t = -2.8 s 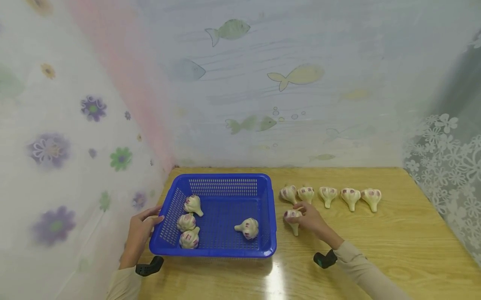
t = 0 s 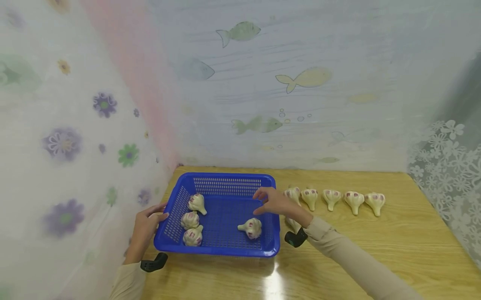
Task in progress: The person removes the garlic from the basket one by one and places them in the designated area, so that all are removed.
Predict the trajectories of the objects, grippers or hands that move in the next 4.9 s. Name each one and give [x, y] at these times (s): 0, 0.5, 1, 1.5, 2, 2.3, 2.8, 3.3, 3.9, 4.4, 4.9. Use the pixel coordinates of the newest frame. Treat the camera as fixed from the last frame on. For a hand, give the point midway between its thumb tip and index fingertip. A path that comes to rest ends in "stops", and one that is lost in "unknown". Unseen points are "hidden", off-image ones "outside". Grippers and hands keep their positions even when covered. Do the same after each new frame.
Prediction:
white garlic bulb with purple marks: [252, 227] [252, 227] [252, 229] [251, 225] [255, 210] [263, 206] [277, 204] [293, 206] [306, 209] [313, 211] [315, 216]
right hand: [250, 207] [245, 214] [246, 227] [244, 224] [248, 209] [256, 205] [272, 205] [288, 208] [301, 211] [307, 212] [312, 217]

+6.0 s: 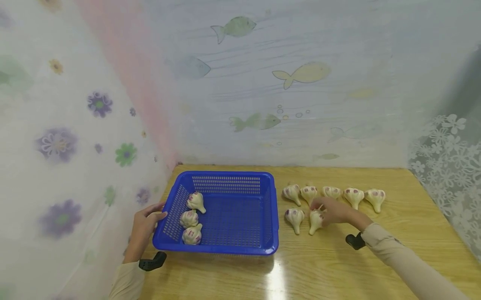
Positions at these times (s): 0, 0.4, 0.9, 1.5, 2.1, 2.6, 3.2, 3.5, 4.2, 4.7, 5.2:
white garlic bulb with purple marks: [195, 201] [195, 201] [195, 201] [195, 201] [195, 201] [195, 201] [195, 201] [196, 202] [197, 203] [204, 195] [215, 191]
right hand: [315, 217] [316, 214] [313, 207] [282, 195] [243, 196] [222, 200] [204, 196] [196, 194] [192, 203] [199, 193] [209, 189]

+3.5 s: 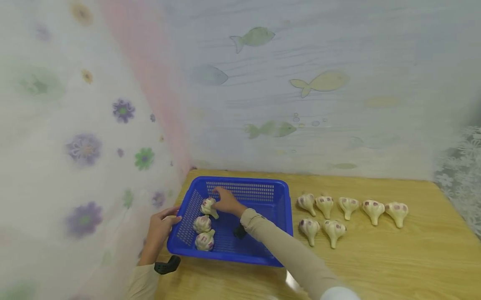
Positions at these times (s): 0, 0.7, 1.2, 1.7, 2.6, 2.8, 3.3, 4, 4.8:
white garlic bulb with purple marks: [209, 207] [210, 208] [218, 200] [229, 196] [259, 208] [267, 205] [292, 202] [313, 206] [333, 213]
right hand: [210, 199] [206, 208] [212, 198] [223, 194] [253, 206] [263, 202] [288, 199] [310, 203] [330, 209]

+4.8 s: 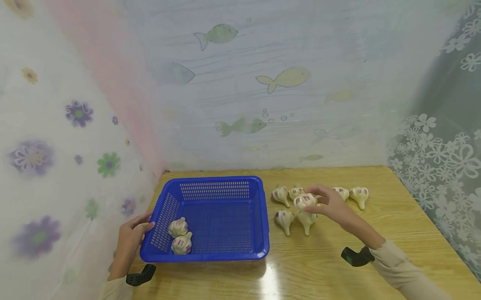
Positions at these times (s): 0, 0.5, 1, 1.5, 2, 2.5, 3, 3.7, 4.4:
white garlic bulb with purple marks: [305, 203] [319, 208] [326, 214] [328, 218] stops
right hand: [302, 199] [316, 203] [324, 209] [327, 214] [326, 213] [326, 213] [326, 205] [280, 200] [233, 211]

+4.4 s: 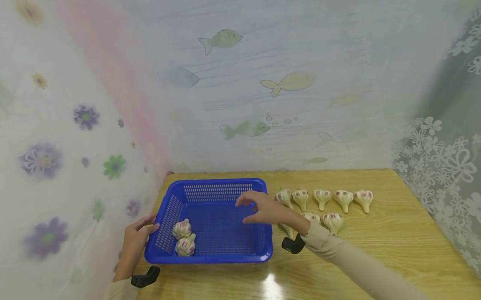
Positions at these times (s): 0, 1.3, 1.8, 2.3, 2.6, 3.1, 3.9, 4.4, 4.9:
white garlic bulb with purple marks: [186, 246] [186, 246] [186, 246] [187, 251] [193, 250] [201, 241] [216, 229] [226, 225] [238, 217]
right hand: [237, 214] [185, 238] [178, 242] [183, 249] [187, 249] [195, 242] [211, 230] [220, 227] [232, 218]

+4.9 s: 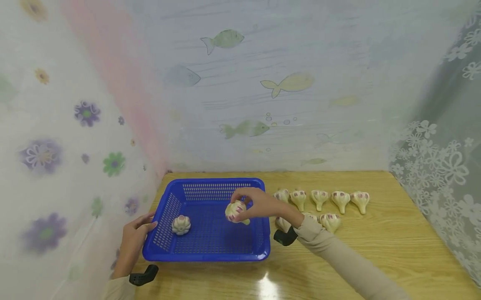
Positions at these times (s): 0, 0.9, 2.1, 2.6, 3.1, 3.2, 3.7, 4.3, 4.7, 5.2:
white garlic bulb with purple marks: [237, 212] [261, 203] [299, 200] [313, 202] [328, 205] [332, 206] [345, 209] [353, 218] [354, 222] [352, 222]
right hand: [231, 213] [256, 204] [295, 197] [310, 199] [325, 201] [327, 201] [340, 203] [348, 210] [349, 214] [347, 215]

